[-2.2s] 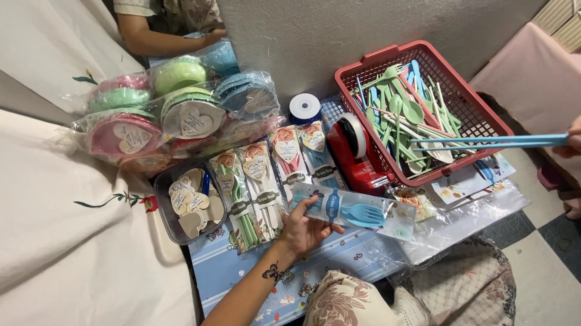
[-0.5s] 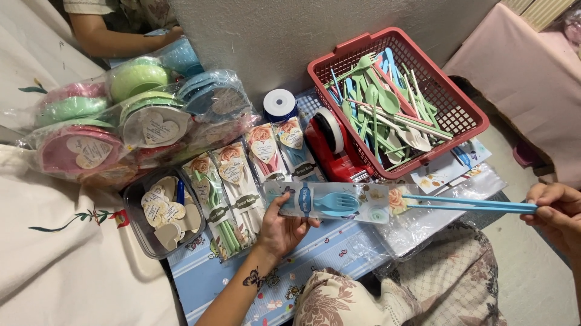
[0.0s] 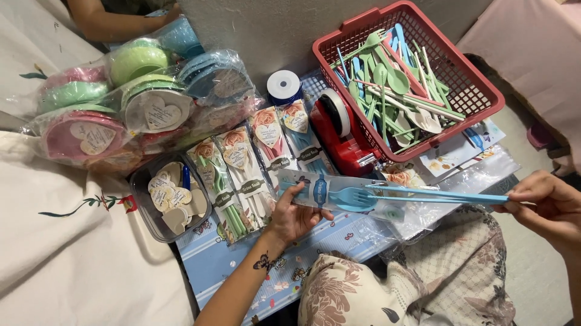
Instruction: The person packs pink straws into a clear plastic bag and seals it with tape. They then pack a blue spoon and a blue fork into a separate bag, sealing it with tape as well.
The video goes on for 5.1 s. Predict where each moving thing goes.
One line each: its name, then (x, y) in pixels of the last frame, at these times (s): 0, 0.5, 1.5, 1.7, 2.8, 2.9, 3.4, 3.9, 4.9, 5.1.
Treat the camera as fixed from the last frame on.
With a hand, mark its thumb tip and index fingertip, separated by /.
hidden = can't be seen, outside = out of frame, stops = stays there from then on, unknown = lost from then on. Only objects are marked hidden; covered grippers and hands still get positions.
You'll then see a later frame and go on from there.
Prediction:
pair of blue chopsticks: (438, 196) (436, 199) (427, 197) (430, 197) (500, 203) (496, 207) (462, 196) (449, 201) (386, 207) (382, 206)
clear bag with blue fork and spoon: (345, 196) (345, 195) (348, 199) (347, 198) (339, 186) (340, 187) (342, 190) (345, 192) (359, 206) (356, 205)
left hand: (304, 184)/(317, 201) (305, 184)/(322, 201) (313, 191)/(327, 202) (311, 189)/(327, 200) (300, 181)/(323, 186) (301, 181)/(322, 185) (306, 185)/(326, 191) (311, 188)/(321, 198) (326, 201)/(347, 228) (323, 199)/(331, 221)
right hand: (512, 208)/(509, 198) (499, 217)/(502, 211) (491, 214)/(487, 205) (489, 214)/(486, 204) (565, 221)/(563, 213) (559, 227)/(560, 217) (518, 221)/(525, 217) (503, 230)/(511, 228) (458, 225)/(441, 209) (452, 226)/(445, 215)

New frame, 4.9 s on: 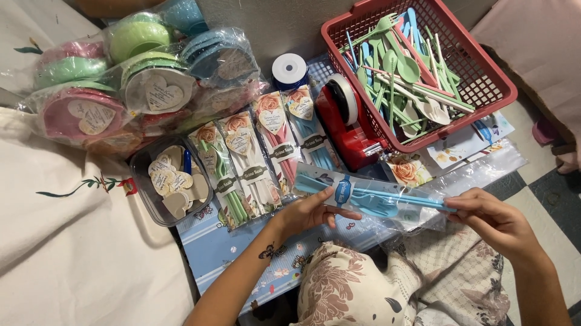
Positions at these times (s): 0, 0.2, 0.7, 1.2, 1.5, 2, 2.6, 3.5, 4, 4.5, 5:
pair of blue chopsticks: (392, 197) (388, 196) (383, 195) (377, 193) (378, 191) (379, 195) (369, 196) (344, 196) (316, 189) (218, 275) (209, 269)
clear bag with blue fork and spoon: (365, 196) (362, 195) (366, 196) (364, 195) (364, 193) (365, 199) (365, 202) (347, 202) (320, 198) (231, 274) (221, 270)
left hand: (332, 190)/(352, 218) (329, 188)/(337, 210) (337, 193)/(358, 218) (336, 191)/(357, 212) (332, 189)/(354, 213) (336, 193)/(344, 214) (337, 192)/(335, 215) (341, 201)/(365, 201) (310, 203)/(338, 236) (207, 296)/(217, 256) (199, 291)/(206, 254)
right hand: (465, 218)/(449, 201) (459, 218)/(452, 208) (453, 218)/(448, 206) (438, 218)/(442, 204) (449, 216)/(443, 204) (437, 218)/(429, 197) (445, 229)/(430, 216) (407, 225)/(398, 219) (497, 175)/(495, 172) (176, 201)/(171, 200) (184, 163)/(165, 176)

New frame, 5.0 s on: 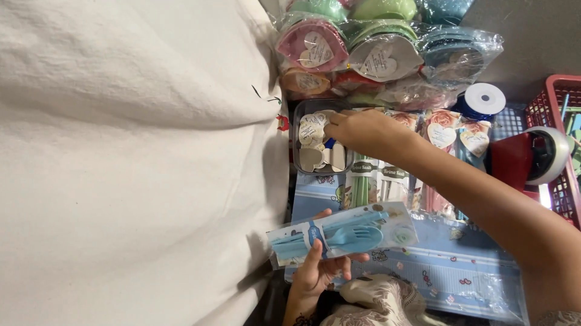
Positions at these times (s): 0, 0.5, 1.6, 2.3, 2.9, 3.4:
pair of blue chopsticks: (330, 228) (334, 230) (370, 240) (375, 238) (378, 239) (371, 240)
clear bag with blue fork and spoon: (340, 235) (345, 234) (379, 244) (384, 240) (386, 241) (379, 243)
heart-shaped paper tag: hidden (484, 176) (446, 220) (440, 224) (442, 227) (438, 228)
left hand: (317, 240)/(330, 214) (331, 243)/(339, 214) (399, 257)/(407, 253) (402, 253)/(396, 222) (407, 253)/(403, 223) (402, 256)/(398, 230)
right hand: (360, 128)/(338, 130) (515, 172)/(496, 168) (472, 218)/(447, 176) (485, 230)/(458, 187) (484, 233)/(458, 184) (479, 232)/(452, 186)

